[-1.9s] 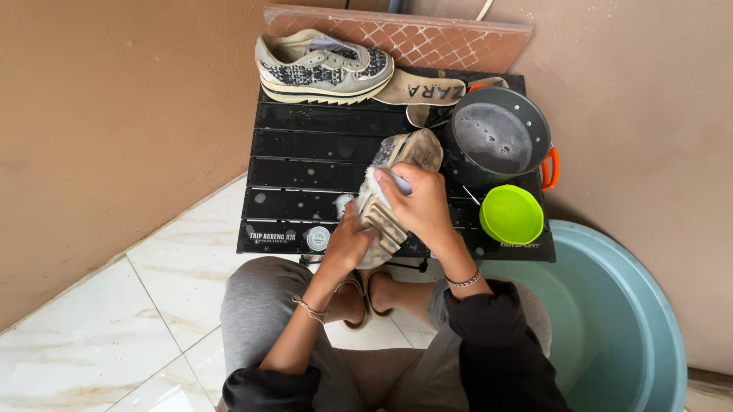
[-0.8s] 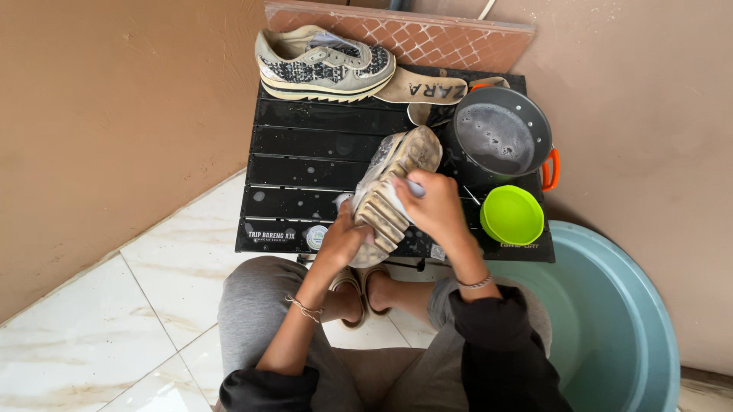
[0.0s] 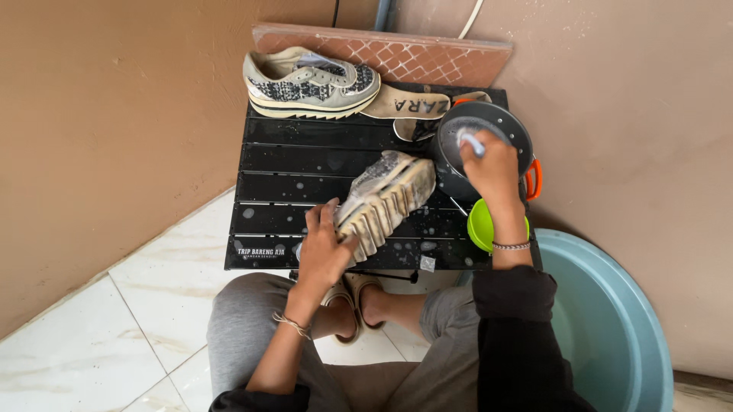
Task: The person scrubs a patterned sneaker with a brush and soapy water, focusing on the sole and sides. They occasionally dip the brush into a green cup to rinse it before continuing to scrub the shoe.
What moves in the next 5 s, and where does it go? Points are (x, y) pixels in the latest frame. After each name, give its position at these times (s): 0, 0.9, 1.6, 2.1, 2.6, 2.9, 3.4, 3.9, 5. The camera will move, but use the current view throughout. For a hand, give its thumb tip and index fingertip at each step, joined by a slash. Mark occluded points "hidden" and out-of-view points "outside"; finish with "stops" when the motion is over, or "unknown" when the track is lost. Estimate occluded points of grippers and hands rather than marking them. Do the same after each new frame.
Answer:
pale blue scrub brush: (470, 143) (397, 221) (392, 215) (399, 218) (402, 194) (398, 192) (388, 198) (392, 207) (396, 191)
left hand: (356, 240)/(339, 201) (334, 231)/(339, 191) (335, 231)/(340, 195) (349, 232)/(356, 200) (371, 254)/(354, 198) (368, 256)/(353, 193) (361, 252)/(346, 195) stops
right hand: (460, 142)/(468, 146) (386, 222)/(398, 228) (382, 212)/(396, 222) (390, 217)/(403, 228) (391, 191)/(402, 206) (386, 188)/(394, 203) (378, 190)/(391, 206) (378, 199)/(397, 219) (381, 179)/(400, 198)

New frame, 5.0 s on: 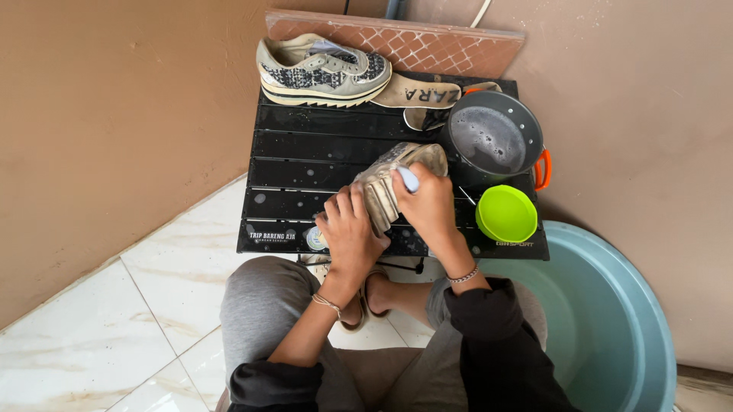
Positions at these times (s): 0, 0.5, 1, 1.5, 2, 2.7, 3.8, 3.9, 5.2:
patterned sneaker: (379, 195) (379, 193) (381, 194) (381, 194) (380, 195) (381, 193) (382, 193) (380, 194) (362, 197)
pale blue scrub brush: (408, 180) (407, 181) (413, 199) (416, 196) (413, 181) (424, 185) (427, 169) (417, 179) (411, 194)
left hand: (371, 238)/(354, 184) (372, 239)/(354, 184) (372, 239)/(353, 182) (371, 237)/(356, 183) (371, 239)/(358, 184) (370, 236)/(355, 182) (372, 237)/(361, 184) (371, 236)/(357, 182) (342, 227)/(342, 180)
right hand: (393, 168)/(411, 187) (395, 173)/(409, 189) (403, 194)/(422, 209) (404, 197)/(421, 205) (401, 170)/(417, 183) (408, 186)/(424, 192) (409, 167)/(426, 174) (403, 174)/(422, 185) (402, 199)/(410, 200)

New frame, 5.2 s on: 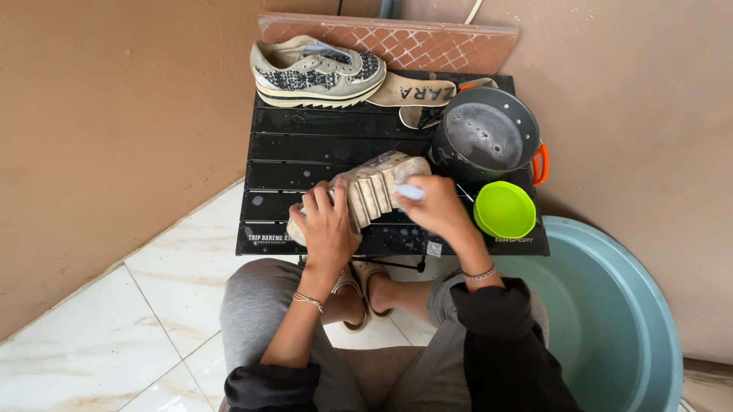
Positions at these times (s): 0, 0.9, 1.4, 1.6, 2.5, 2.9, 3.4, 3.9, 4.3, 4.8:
pale blue scrub brush: (409, 192) (413, 175) (419, 201) (396, 170) (394, 184) (394, 180) (422, 191) (417, 165) (410, 189) (426, 188)
left hand: (341, 228)/(339, 181) (345, 229)/(340, 182) (344, 226)/(344, 182) (348, 228)/(345, 187) (353, 237)/(347, 186) (351, 236)/(347, 187) (346, 231)/(346, 182) stops
right hand: (400, 198)/(408, 199) (399, 174)/(408, 181) (407, 192)/(419, 195) (383, 169)/(394, 175) (385, 182)/(399, 190) (384, 178)/(396, 187) (412, 183)/(423, 185) (406, 166)/(414, 173) (398, 183)/(403, 185) (412, 177)/(422, 179)

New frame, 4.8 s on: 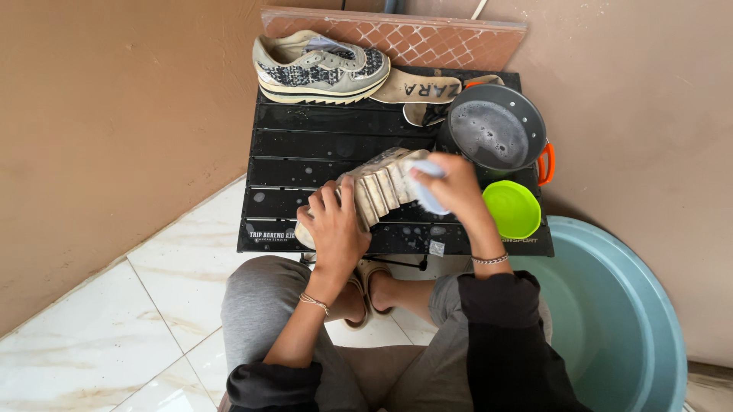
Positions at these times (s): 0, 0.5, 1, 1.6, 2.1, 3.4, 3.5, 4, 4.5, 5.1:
patterned sneaker: (366, 195) (366, 193) (366, 194) (366, 196) (364, 194) (366, 194) (366, 193) (364, 186) (371, 183) (380, 186)
pale blue scrub brush: (427, 185) (446, 160) (434, 165) (395, 179) (447, 167) (394, 186) (406, 185) (426, 190) (437, 216) (437, 216)
left hand: (346, 227)/(346, 179) (347, 227)/(345, 179) (346, 226)/(344, 180) (349, 230)/(346, 181) (348, 228)/(344, 178) (352, 231)/(344, 179) (351, 227)/(344, 178) (353, 219)/(342, 168) (370, 220)/(360, 174) (378, 223)/(363, 178)
right hand: (413, 174)/(423, 176) (434, 159)/(449, 165) (425, 158)/(436, 167) (389, 181)/(399, 184) (443, 148)/(453, 154) (391, 188)/(401, 197) (403, 179)/(416, 186) (425, 180)/(439, 187) (481, 174)/(487, 170) (522, 213)/(518, 196)

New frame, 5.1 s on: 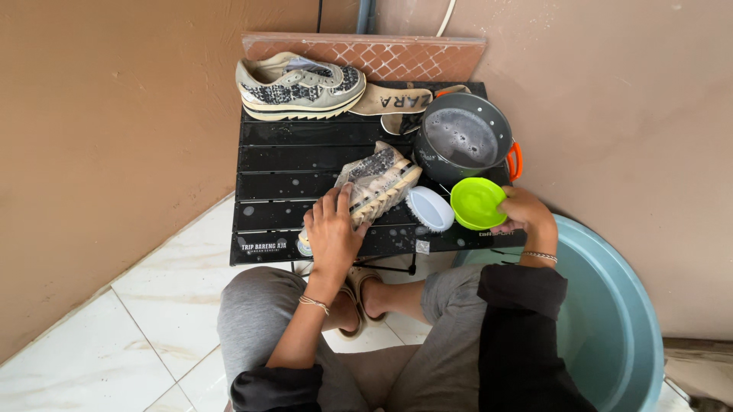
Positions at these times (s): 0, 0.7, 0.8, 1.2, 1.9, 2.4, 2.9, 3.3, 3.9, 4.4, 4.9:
patterned sneaker: (364, 191) (360, 195) (360, 194) (358, 194) (341, 190) (322, 181) (338, 187) (341, 189) (342, 188) (331, 185) (223, 254)
lime green cup: (479, 204) (435, 179) (433, 174) (435, 172) (366, 158) (350, 165) (384, 128) (398, 124) (396, 116) (440, 147) (443, 225)
left hand: (365, 227)/(347, 185) (368, 226)/(360, 186) (367, 224)/(359, 187) (364, 224)/(344, 192) (336, 189)/(326, 178) (359, 211)/(288, 183) (348, 231)/(310, 174) (350, 226)/(303, 172) (347, 211)/(305, 179) (332, 231)/(317, 177) (237, 275)/(225, 252)
right hand: (498, 208)/(493, 193) (462, 178)/(459, 158) (462, 172)/(458, 156) (465, 173)/(464, 157) (402, 160)/(408, 143) (389, 164)/(394, 148) (408, 142)/(435, 123) (421, 136)/(448, 122) (405, 147)/(451, 117) (477, 154)/(474, 145) (447, 230)/(458, 212)

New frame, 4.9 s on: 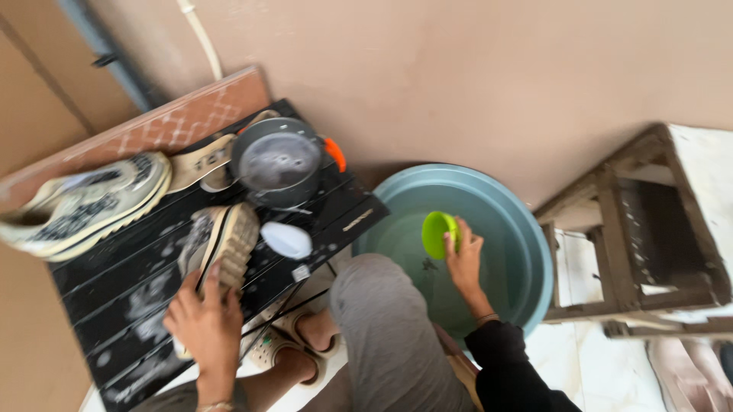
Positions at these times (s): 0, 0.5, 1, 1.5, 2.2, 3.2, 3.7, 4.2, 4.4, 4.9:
patterned sneaker: (215, 265) (187, 293) (200, 279) (258, 218) (338, 194) (355, 207) stops
pale blue scrub brush: (286, 239) (286, 239) (286, 239) (286, 239) (286, 239) (364, 167) (367, 165) (383, 166) (374, 186) (365, 196)
lime green cup: (440, 235) (393, 273) (411, 225) (408, 188) (481, 201) stops
left hand: (230, 286)/(217, 264) (200, 301)/(181, 295) (215, 294)/(202, 284) (283, 265)/(247, 217) (339, 207)/(304, 191) (349, 227)/(332, 193) stops
right hand: (447, 235)/(458, 216) (396, 279)/(399, 258) (434, 224)/(422, 220) (436, 186)/(428, 178) (411, 200)/(416, 187) (366, 190)/(390, 186) (369, 198)/(383, 195) (373, 193)/(391, 191) (370, 210)/(387, 204) (365, 222)/(386, 217)

